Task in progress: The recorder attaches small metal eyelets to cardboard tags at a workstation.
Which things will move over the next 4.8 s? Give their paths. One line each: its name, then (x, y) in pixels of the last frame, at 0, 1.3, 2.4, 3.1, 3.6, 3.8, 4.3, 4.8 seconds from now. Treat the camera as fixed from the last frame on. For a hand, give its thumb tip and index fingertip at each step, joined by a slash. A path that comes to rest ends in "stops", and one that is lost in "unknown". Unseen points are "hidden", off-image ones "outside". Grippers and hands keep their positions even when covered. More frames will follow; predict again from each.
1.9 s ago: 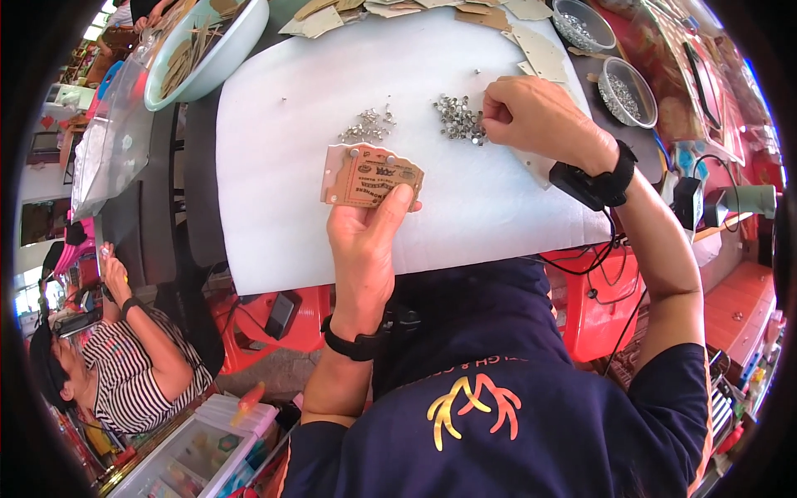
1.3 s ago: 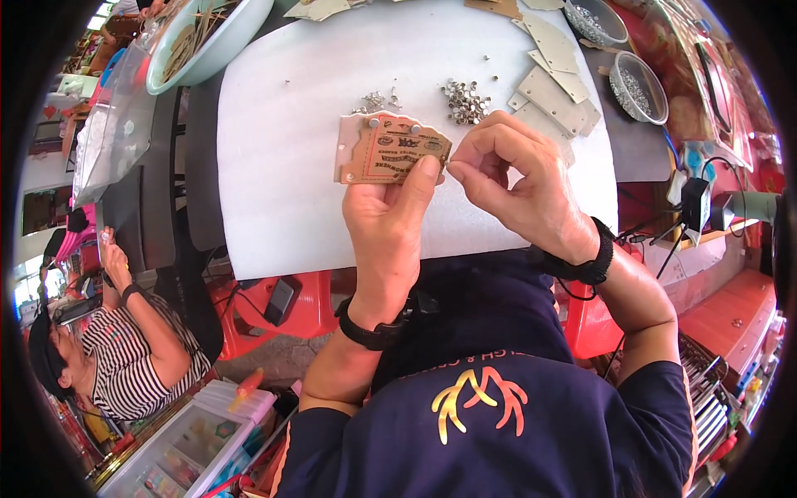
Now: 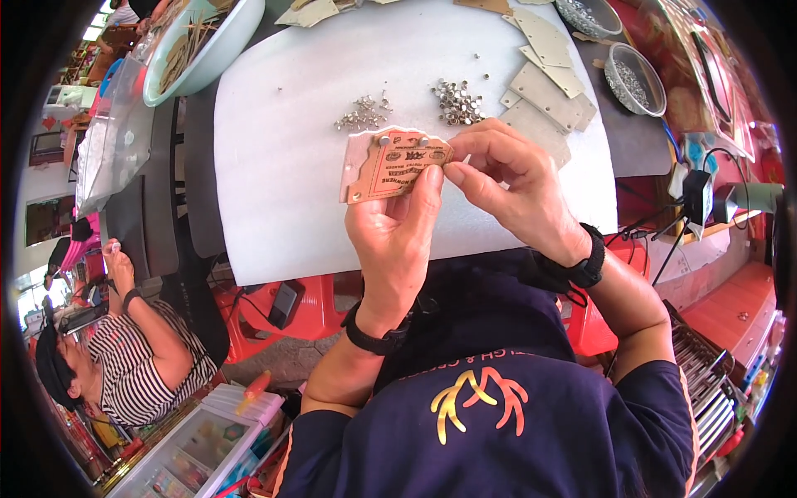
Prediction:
riveted brown tag with grey backing: (392, 163) (483, 83) hidden hidden hidden hidden hidden hidden
grey punched backing card: (540, 131) (540, 131) (540, 131) (540, 131) (533, 132) (555, 117) (444, 181) (349, 206)
grey punched backing card: (548, 96) hidden (542, 85) (559, 96) (566, 97) stops
left hand: (429, 171)/(409, 136) (440, 177)/(446, 158) (429, 174)/(438, 168) (431, 172)/(441, 168) (441, 175)/(447, 171) (445, 182)/(453, 176) (435, 188)/(439, 160) (350, 210)/(353, 184)
right hand: (452, 174)/(447, 153) (542, 106)/(533, 114) (548, 113)/(554, 89) (576, 117)/(577, 98) (544, 164)/(554, 125) (571, 145)/(569, 129) (485, 192)/(474, 202) (467, 83)/(469, 76)

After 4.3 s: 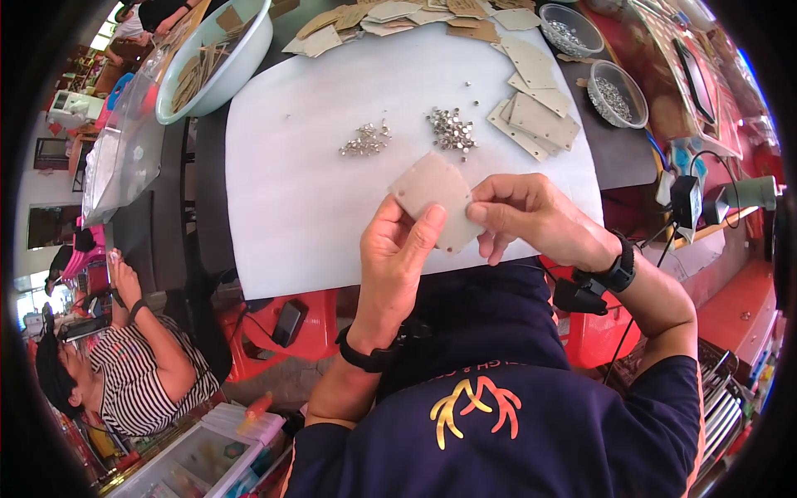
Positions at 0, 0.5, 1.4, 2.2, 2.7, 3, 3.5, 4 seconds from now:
grey punched backing card: (437, 199) (352, 225) (353, 221) (381, 203) (402, 193) (408, 193) stops
left hand: (430, 207)/(434, 182) (355, 229)/(357, 205) (362, 225)/(366, 201) (382, 207)/(385, 182) (397, 199)/(404, 177) (398, 198)/(403, 178) (401, 203)/(406, 180) (406, 206)/(410, 182)
right hand: (475, 209)/(466, 219) (458, 111)/(459, 104) (400, 108)/(406, 110) (435, 97)/(432, 94) (559, 104)/(560, 98) (547, 83)/(551, 69) (512, 57)/(524, 45) (476, 23)/(476, 9)

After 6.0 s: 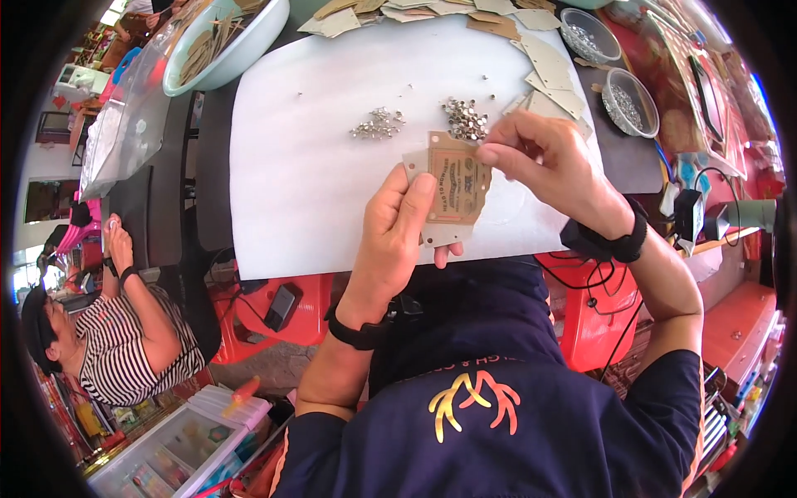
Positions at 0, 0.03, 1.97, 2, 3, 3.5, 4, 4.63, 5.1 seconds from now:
grey punched backing card: (433, 205) (432, 205) (452, 182) (453, 184) (447, 182) (435, 198) (453, 199) (434, 191) (418, 196)
brown printed cardboard tag: (458, 179) (456, 179) (456, 178) (455, 181) (451, 185) (460, 198) (479, 194) (467, 186) (467, 204)
left hand: (429, 175)/(456, 175) (424, 172)/(453, 171) (429, 168)/(442, 168) (432, 170)/(444, 174) (440, 187)/(440, 185) (458, 213)/(448, 176) (428, 197)/(457, 167) (438, 197)/(453, 161) (432, 199)/(457, 178)
right hand: (485, 159)/(490, 143) (487, 162)/(494, 152) (477, 149)/(471, 152) (470, 159)/(469, 160) (465, 152)/(464, 151) (486, 149)/(477, 162) (505, 141)/(476, 166) (503, 142)/(487, 155) (497, 167)/(494, 192)

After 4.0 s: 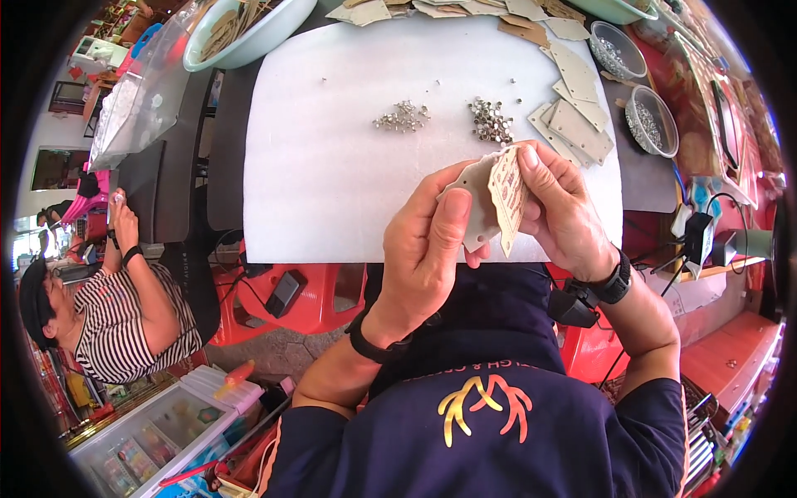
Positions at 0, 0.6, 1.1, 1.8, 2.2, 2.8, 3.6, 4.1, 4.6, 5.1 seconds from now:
grey punched backing card: (477, 199) (458, 189) (441, 193) (431, 197) (416, 194) (370, 199) (355, 209) (376, 187) (425, 200) (456, 207)
brown printed cardboard tag: (506, 197) (493, 187) (491, 206) (478, 209) (462, 203) (421, 210) (399, 216) (426, 199) (470, 220) (493, 238)
small silver rivet post: hidden hidden hidden hidden hidden hidden hidden (415, 139) (451, 179) (480, 194)
left hand: (453, 194)/(482, 167) (463, 195)/(479, 161) (456, 197)/(482, 178) (445, 198)/(467, 182) (431, 195)/(440, 179) (382, 196)/(394, 189) (367, 204)/(373, 199) (392, 183)/(399, 177) (448, 201)/(440, 179) (480, 218)/(470, 182)
right hand: (531, 146)/(500, 168) (529, 147)/(511, 159) (523, 171)/(516, 196) (497, 188)/(496, 203) (487, 184)/(481, 199) (451, 186)/(462, 203) (452, 79)/(458, 75) (424, 128)/(433, 136) (463, 174)/(469, 192) (488, 197)/(494, 207)

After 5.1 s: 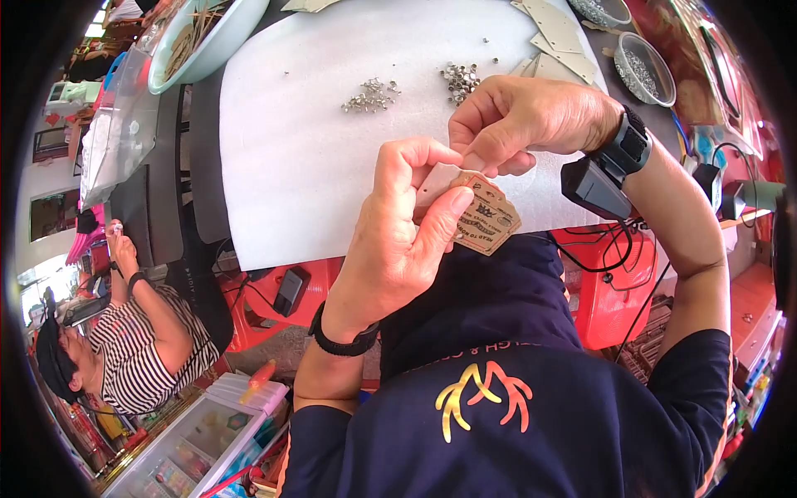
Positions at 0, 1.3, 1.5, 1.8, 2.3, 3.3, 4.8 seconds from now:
grey punched backing card: (436, 186) (425, 172) (410, 159) (397, 169) (401, 194) hidden (384, 172)
brown printed cardboard tag: (482, 214) (469, 198) (462, 189) (455, 188) (447, 212) hidden (433, 177)
small silver rivet post: (462, 167) (460, 161) (447, 145) hidden hidden hidden hidden
left hand: (464, 194)/(449, 155) (455, 174)/(426, 130) (442, 162)/(432, 144) (423, 160)/(420, 144) (415, 198)/(416, 183) unknown
right hand: (471, 170)/(481, 179) (475, 171)/(466, 160) (463, 164)/(456, 155) (457, 150)/(458, 146) (459, 190)/(463, 185) (503, 96)/(505, 95) (468, 147)/(474, 136)

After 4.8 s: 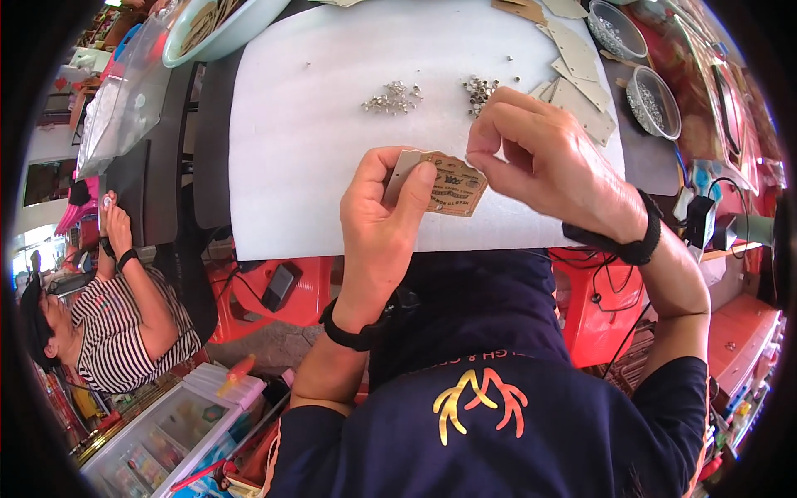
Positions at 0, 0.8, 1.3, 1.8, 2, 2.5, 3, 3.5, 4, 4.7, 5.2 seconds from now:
grey punched backing card: (403, 173) (432, 167) (438, 171) (441, 172) (440, 170) (453, 178) (441, 167) (392, 154) (333, 186) (296, 196) (300, 192)
brown printed cardboard tag: (451, 184) (468, 181) (471, 184) (473, 182) (471, 177) (482, 188) (483, 187) (446, 171) (380, 196) (338, 203) (342, 201)
small silver rivet cap: (468, 157) (460, 159) (463, 160) (467, 159) (465, 161) (468, 159) (470, 158) (411, 140) (352, 163) (310, 173) (316, 171)
left hand: (429, 166)/(424, 156) (451, 166)/(450, 154) (453, 172)/(457, 158) (457, 172)/(460, 159) (457, 172)/(458, 159) (466, 182)/(456, 168) (455, 173)/(447, 153) (400, 150)/(394, 136) (376, 198)/(375, 158) (322, 199)/(328, 174) (332, 199)/(337, 174)
right hand: (488, 159)/(495, 149) (481, 167)/(485, 160) (478, 169)/(481, 158) (480, 170)/(485, 159) (479, 164)/(481, 140) (490, 177)/(495, 160) (497, 160)/(482, 150) (501, 137)/(484, 172) (417, 190)/(426, 199) (385, 99)/(388, 96) (374, 101)/(378, 96)

